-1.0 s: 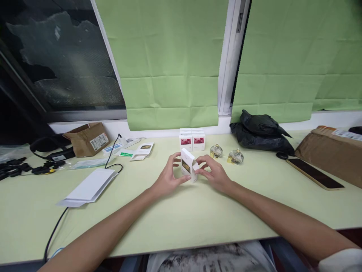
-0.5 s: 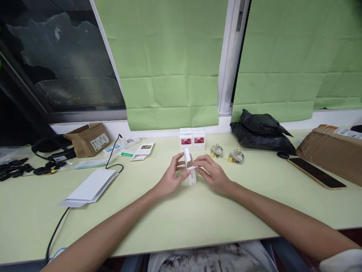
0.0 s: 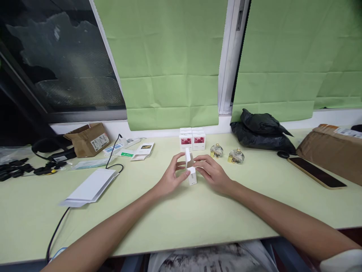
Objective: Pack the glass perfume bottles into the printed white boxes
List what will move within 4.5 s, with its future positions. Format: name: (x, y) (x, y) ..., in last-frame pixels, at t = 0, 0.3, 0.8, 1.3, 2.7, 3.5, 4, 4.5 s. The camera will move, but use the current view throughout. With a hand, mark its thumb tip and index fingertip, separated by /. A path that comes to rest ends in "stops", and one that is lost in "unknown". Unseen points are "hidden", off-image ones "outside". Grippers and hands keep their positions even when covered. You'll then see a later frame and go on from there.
white perfume box with gold picture: (191, 168) (191, 168) (191, 165) (190, 169) (171, 154) stops
white perfume box with gold picture: (143, 150) (143, 150) (143, 150) (143, 150) (143, 150) (142, 151) (141, 149) (142, 126)
left hand: (190, 171)/(187, 154) (188, 170)/(188, 155) (181, 162)/(183, 155) (192, 179)/(188, 159) (147, 152)/(139, 144) (146, 156)/(136, 154) (144, 150)/(131, 149) (142, 142)/(127, 135)
right hand: (200, 169)/(192, 167) (197, 169)/(195, 154) (203, 161)/(198, 154) (200, 164)/(196, 153) (200, 167)/(195, 162) (199, 170)/(193, 166) stops

